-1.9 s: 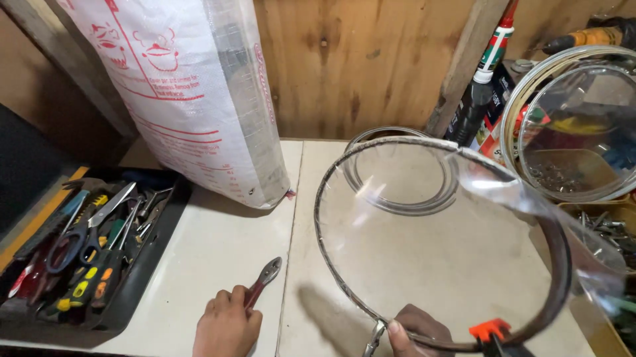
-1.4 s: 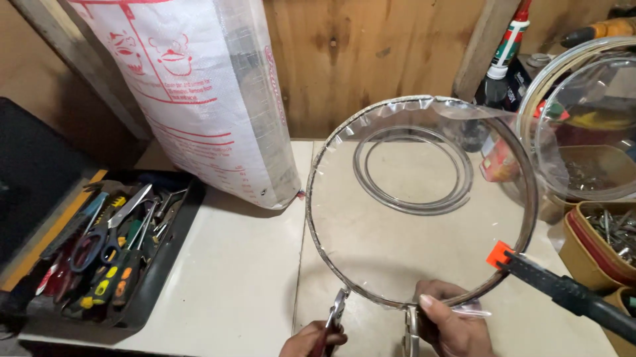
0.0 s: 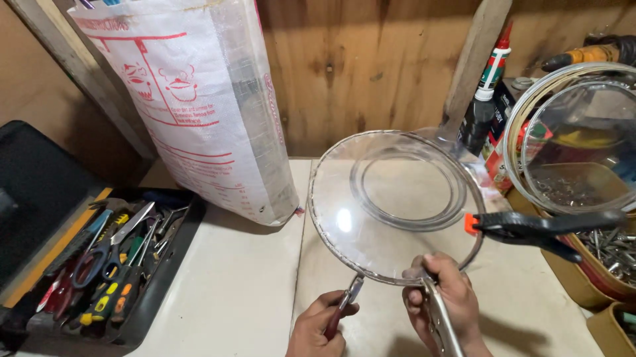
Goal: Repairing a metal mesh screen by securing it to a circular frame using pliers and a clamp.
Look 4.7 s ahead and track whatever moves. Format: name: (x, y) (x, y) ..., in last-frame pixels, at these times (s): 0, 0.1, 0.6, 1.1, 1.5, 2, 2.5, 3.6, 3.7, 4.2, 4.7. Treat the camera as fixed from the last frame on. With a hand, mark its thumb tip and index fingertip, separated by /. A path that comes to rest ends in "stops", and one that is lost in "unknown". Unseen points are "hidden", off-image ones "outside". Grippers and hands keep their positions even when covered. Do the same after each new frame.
metal hoop with clear sheet: (396, 207) (404, 206) (399, 218) (401, 211) (402, 202) (396, 211) (387, 220) (393, 220) (395, 221) (403, 218) (402, 222)
red-handled pliers: (343, 307) (346, 308) (346, 317) (345, 316) (354, 308) (347, 301) (346, 305) (352, 308) (353, 307) (359, 309) (361, 308)
silver locking pliers: (440, 319) (439, 323) (436, 329) (428, 331) (444, 324) (433, 320) (435, 319) (427, 323) (427, 324) (420, 321) (417, 323)
black spring clamp with orange tips: (537, 230) (548, 241) (545, 254) (557, 256) (557, 239) (541, 241) (515, 243) (525, 256) (525, 257) (536, 264) (531, 270)
left hand: (329, 335)/(359, 315) (329, 336)/(362, 316) (340, 335)/(362, 317) (341, 339)/(364, 326) (345, 333)/(369, 315) (334, 325)/(354, 319) (330, 335)/(353, 323) (338, 339)/(360, 325) (336, 338)/(360, 325) (346, 341)/(367, 329) (349, 343)/(361, 338)
right hand: (427, 255)/(420, 267) (432, 259)/(428, 274) (430, 275)/(435, 289) (449, 276)/(422, 252) (439, 258)/(436, 231) (429, 252)/(417, 242) (423, 256)/(416, 247) (421, 261)/(419, 248) stops

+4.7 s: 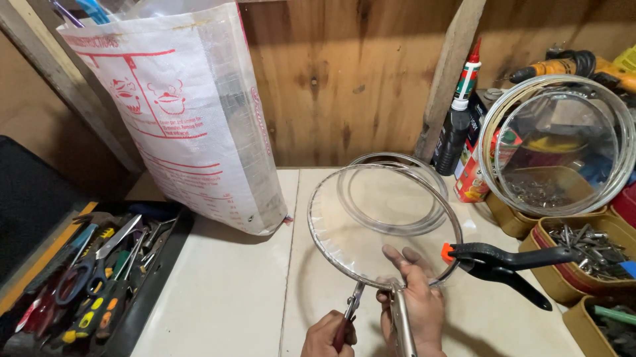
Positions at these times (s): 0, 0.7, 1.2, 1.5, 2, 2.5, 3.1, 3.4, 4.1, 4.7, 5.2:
metal hoop with clear sheet: (385, 226) (384, 225) (384, 222) (386, 220) (382, 223) (385, 218) (391, 212) (399, 212) (404, 213) (394, 218) (401, 219)
red-handled pliers: (349, 312) (352, 315) (354, 313) (357, 313) (356, 313) (344, 308) (338, 318) (329, 321) (331, 321) (334, 322) (338, 321)
silver locking pliers: (401, 323) (395, 323) (392, 321) (388, 318) (388, 318) (399, 321) (412, 324) (415, 330) (409, 330) (405, 328) (403, 327)
black spring clamp with orange tips: (504, 267) (498, 270) (499, 270) (500, 272) (494, 269) (505, 261) (533, 249) (544, 254) (544, 264) (536, 261) (538, 272)
left hand: (337, 348)/(349, 342) (340, 347)/(356, 340) (343, 348)/(363, 331) (346, 346)/(364, 332) (345, 346)/(354, 340) (336, 341)/(354, 324) (342, 345)/(349, 336) (334, 351)/(335, 339) (324, 354)/outside outside (342, 351)/outside
right hand: (404, 263)/(405, 253) (401, 262)/(403, 252) (400, 262)/(402, 251) (400, 262)/(404, 251) (397, 261)/(400, 250) (403, 260)/(406, 249) (417, 262)/(416, 248) (423, 271)/(422, 255) (417, 275)/(419, 259) stops

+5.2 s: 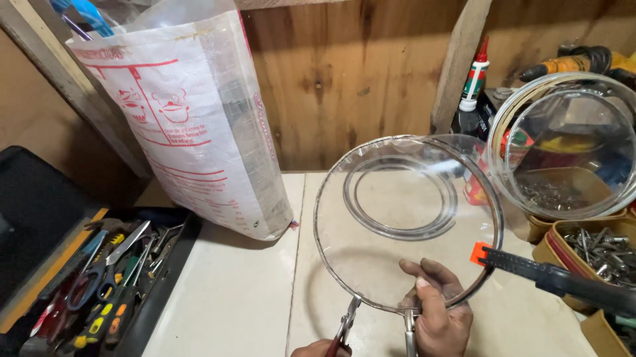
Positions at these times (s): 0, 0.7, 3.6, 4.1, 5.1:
metal hoop with clear sheet: (407, 223) (409, 225) (378, 236) (374, 240) (369, 243)
red-handled pliers: (345, 326) (350, 326) hidden (353, 336) (355, 347)
silver locking pliers: (410, 335) (405, 334) (420, 340) (421, 342) (426, 348)
black spring clamp with orange tips: (553, 280) (550, 281) (512, 267) (504, 266) (504, 264)
right hand: (421, 281)/(423, 265) (416, 283)/(419, 265) (417, 287)/(414, 268) (416, 291)/(411, 270) (415, 296)/(411, 276)

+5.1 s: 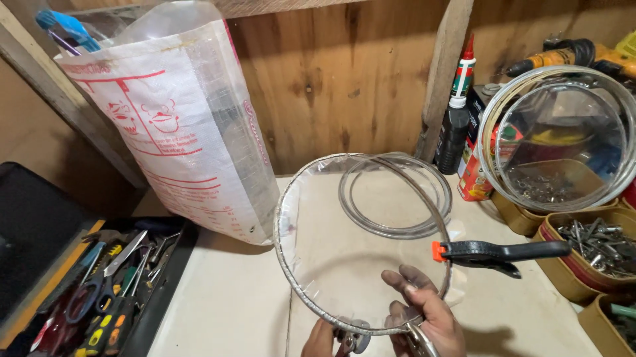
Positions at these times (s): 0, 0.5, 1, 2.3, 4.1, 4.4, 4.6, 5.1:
metal hoop with clear sheet: (362, 242) (371, 242) (373, 242) (374, 282) stops
red-handled pliers: (349, 342) (345, 337) (345, 333) (259, 336) stops
silver locking pliers: (420, 342) (423, 342) (419, 339) (339, 356) (349, 346) stops
black spring clamp with orange tips: (493, 256) (506, 258) (503, 261) (433, 341) (447, 338) stops
left hand: (352, 324)/(349, 328) (335, 349)/(346, 314) (338, 349)/(346, 328) unknown
right hand: (409, 291)/(404, 272) (416, 288)/(409, 272) (416, 286)/(409, 270) (351, 352)/(346, 354) outside unknown

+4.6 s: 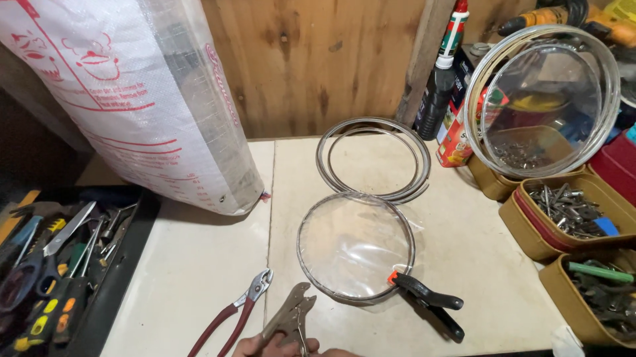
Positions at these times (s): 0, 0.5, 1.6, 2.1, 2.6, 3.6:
silver locking pliers: (328, 316) (327, 318) (351, 294) (309, 329) (250, 299) (340, 331)

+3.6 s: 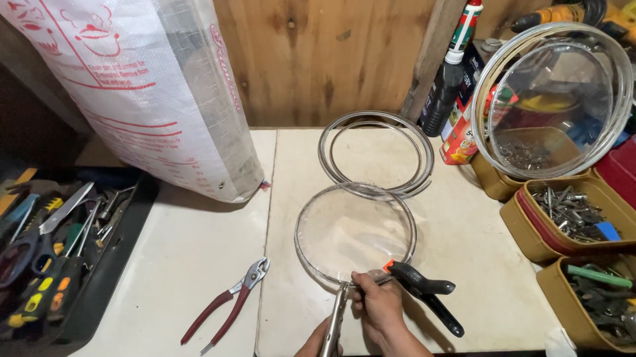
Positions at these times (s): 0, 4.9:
red-handled pliers: (234, 297) (294, 299)
left hand: (342, 348)/(337, 315) (299, 313)/(293, 316)

